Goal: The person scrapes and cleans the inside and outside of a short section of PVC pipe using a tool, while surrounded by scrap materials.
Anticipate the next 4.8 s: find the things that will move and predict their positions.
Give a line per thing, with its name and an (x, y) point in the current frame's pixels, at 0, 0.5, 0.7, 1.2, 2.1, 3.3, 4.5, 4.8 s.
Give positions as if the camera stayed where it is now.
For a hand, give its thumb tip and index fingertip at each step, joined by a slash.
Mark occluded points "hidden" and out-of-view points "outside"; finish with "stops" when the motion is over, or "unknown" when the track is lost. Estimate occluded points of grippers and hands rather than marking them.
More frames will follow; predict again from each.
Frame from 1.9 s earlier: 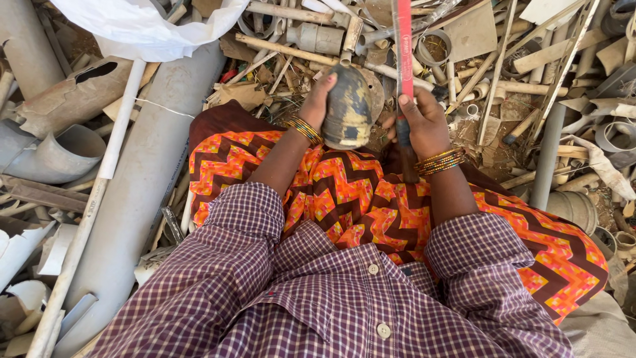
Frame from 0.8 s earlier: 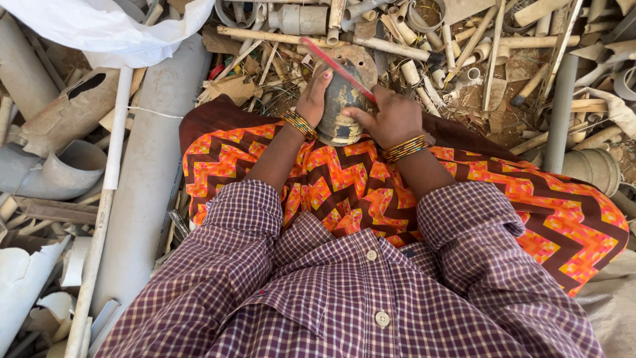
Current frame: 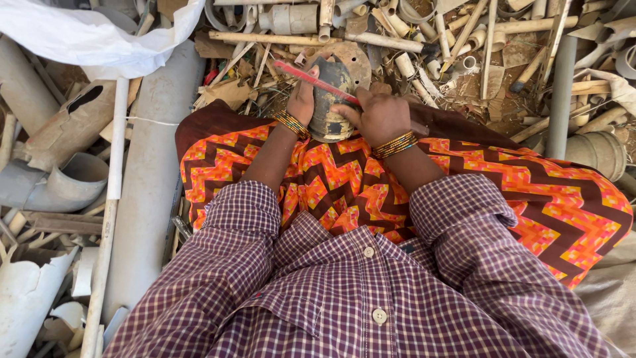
dark grey PVC elbow with yellowish residue: (331, 100) (333, 98) (333, 98) (331, 98) (302, 67) (305, 54) (309, 57) (315, 55)
red blade tool with blue handle: (336, 92) (341, 84) (350, 77) (334, 90) (402, 55) (361, 74) (353, 76) (366, 45)
left hand: (311, 71)/(320, 61) (315, 68)/(317, 59) (316, 68)/(313, 58) (323, 79)/(319, 56) (276, 62)/(286, 73) (268, 63)/(308, 71) (277, 64)/(308, 77) (292, 65)/(303, 72)
right hand: (334, 109)/(364, 98) (335, 107)/(361, 98) (339, 110)/(372, 100) (337, 108)/(361, 103) (372, 91)/(381, 77) (355, 100)/(373, 80) (353, 100)/(370, 86) (362, 93)/(381, 84)

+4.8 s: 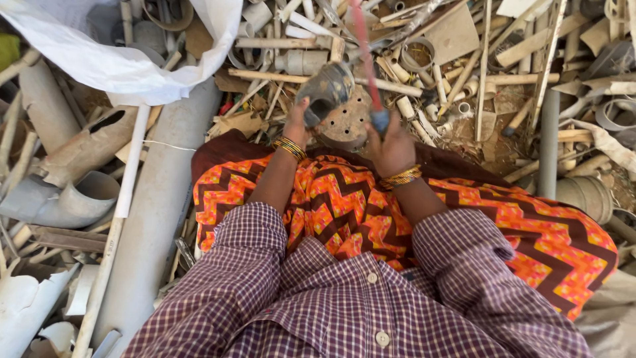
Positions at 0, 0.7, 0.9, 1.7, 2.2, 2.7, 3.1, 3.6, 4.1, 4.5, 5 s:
dark grey PVC elbow with yellowish residue: (325, 92) (318, 93) (321, 89) (311, 95) (313, 89) (348, 114) (347, 126) (325, 110) (315, 94) stops
red blade tool with blue handle: (373, 87) (352, 106) (364, 90) (349, 117) (373, 103) (421, 62) (413, 68) (360, 96) (371, 89) (343, 109) (342, 98)
left hand: (304, 100)/(313, 107) (290, 98)/(309, 102) (293, 96)/(316, 105) (280, 95)/(310, 101) (276, 95)/(313, 103) (313, 99)/(320, 111) (354, 148)/(333, 100) (332, 118)/(299, 93) (316, 107)/(282, 92) (307, 99)/(279, 99) (302, 96)/(287, 104)
right hand: (367, 129)/(384, 122) (361, 136)/(378, 129) (362, 130)/(379, 120) (359, 137)/(373, 128) (367, 127)/(382, 117) (377, 118)/(396, 114) (373, 125)/(392, 124) (363, 137)/(382, 128) (366, 134)/(381, 130) (359, 147)/(378, 136) (356, 141)/(369, 128)

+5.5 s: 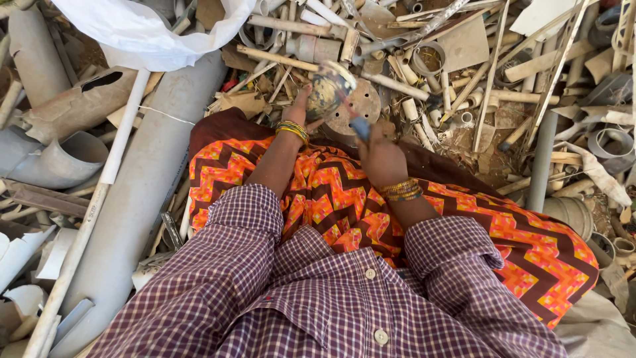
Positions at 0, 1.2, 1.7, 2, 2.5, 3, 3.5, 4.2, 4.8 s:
dark grey PVC elbow with yellowish residue: (329, 88) (334, 83) (331, 82) (332, 84) (330, 81) (335, 88) (313, 81) (322, 81) (321, 80)
red blade tool with blue handle: (350, 111) (395, 77) (369, 108) (375, 107) (377, 119) (380, 87) (353, 103) (369, 108) (370, 106)
left hand: (311, 86)/(309, 95) (309, 85)/(326, 104) (301, 81)/(324, 101) (303, 81)/(325, 104) (297, 79)/(328, 109) (305, 80)/(330, 110) (287, 78)/(323, 102) stops
right hand: (359, 142)/(374, 136) (378, 124)/(393, 122) (375, 131)/(385, 127) (378, 131)/(389, 133) (371, 132)/(389, 117) (380, 126)/(394, 126) (368, 142)/(385, 134) (373, 132)/(388, 127) (374, 132)/(387, 125)

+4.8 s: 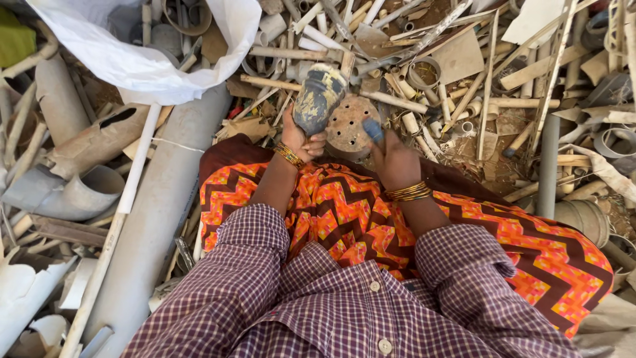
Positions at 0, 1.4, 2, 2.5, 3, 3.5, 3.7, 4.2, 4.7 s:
dark grey PVC elbow with yellowish residue: (319, 98) (333, 106) (357, 124) (359, 135) (335, 113) (333, 110) (333, 103) (336, 100) (339, 102)
red blade tool with blue handle: (367, 120) (392, 104) (425, 86) (405, 88) (388, 89) (411, 97) (366, 122) (416, 94) (370, 114)
left hand: (289, 98)/(323, 121) (301, 101)/(328, 132) (324, 110)/(325, 119) (355, 161)/(347, 115) (339, 139)/(316, 98) (336, 138)/(316, 97) (337, 128)/(309, 86) (341, 131)/(319, 86) (337, 131)/(324, 86)
right hand: (372, 145)/(385, 138) (385, 128)/(400, 130) (384, 130)/(398, 133) (381, 135)/(397, 139) (386, 138)/(401, 138) (391, 146)/(402, 140) (377, 153)/(389, 146) (392, 147)/(404, 141) (380, 155)/(394, 151)

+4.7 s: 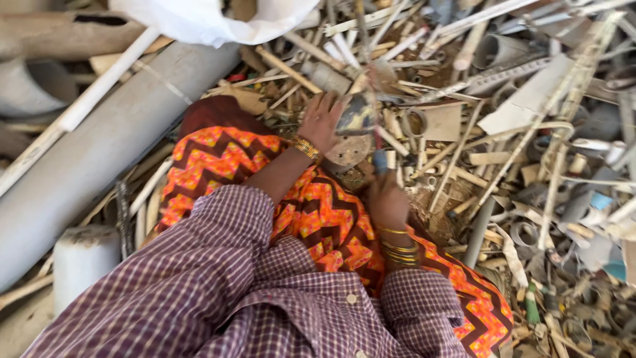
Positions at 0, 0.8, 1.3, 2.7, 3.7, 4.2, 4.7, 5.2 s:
dark grey PVC elbow with yellowish residue: (353, 114) (348, 111) (355, 108) (340, 109) (333, 97) (333, 100) (332, 104) (341, 109)
red blade tool with blue handle: (378, 137) (379, 144) (426, 146) (425, 133) (389, 133) (370, 129) (363, 134) (372, 156)
left hand: (340, 140)/(345, 95) (337, 134)/(339, 93) (331, 128)/(346, 96) (321, 132)/(334, 94) (326, 121)/(317, 81) (327, 122)/(312, 80) (334, 126)/(318, 85) (339, 132)/(326, 92)
right hand: (373, 178)/(387, 179) (374, 169)/(387, 169) (394, 178)/(403, 176) (389, 176)/(398, 175) (372, 174)/(384, 178) (369, 175)/(381, 166) (367, 177)/(384, 163) (363, 173)/(380, 168)

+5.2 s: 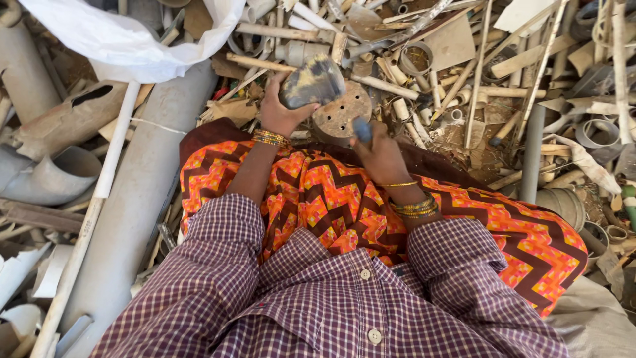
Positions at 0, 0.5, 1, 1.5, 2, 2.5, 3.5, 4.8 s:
dark grey PVC elbow with yellowish residue: (312, 83) (332, 96) (357, 121) (344, 103) (329, 94) (332, 89) (335, 102) (327, 105)
red blade tool with blue handle: (358, 119) (410, 82) (430, 84) (405, 81) (353, 115) (393, 100) (366, 112) (419, 89)
left hand: (319, 107)/(291, 72) (332, 123)/(310, 78) (351, 155)/(347, 100) (335, 131)/(329, 87) (327, 122)/(316, 80) (323, 123)/(315, 90) (317, 118)/(327, 91) (322, 99)/(312, 103)
right hand: (353, 140)/(371, 129) (383, 122)/(390, 122) (380, 127)/(399, 119) (384, 124)/(394, 125) (361, 155)/(382, 133) (372, 138)/(385, 130) (369, 150)/(386, 137) (385, 127)/(397, 123)

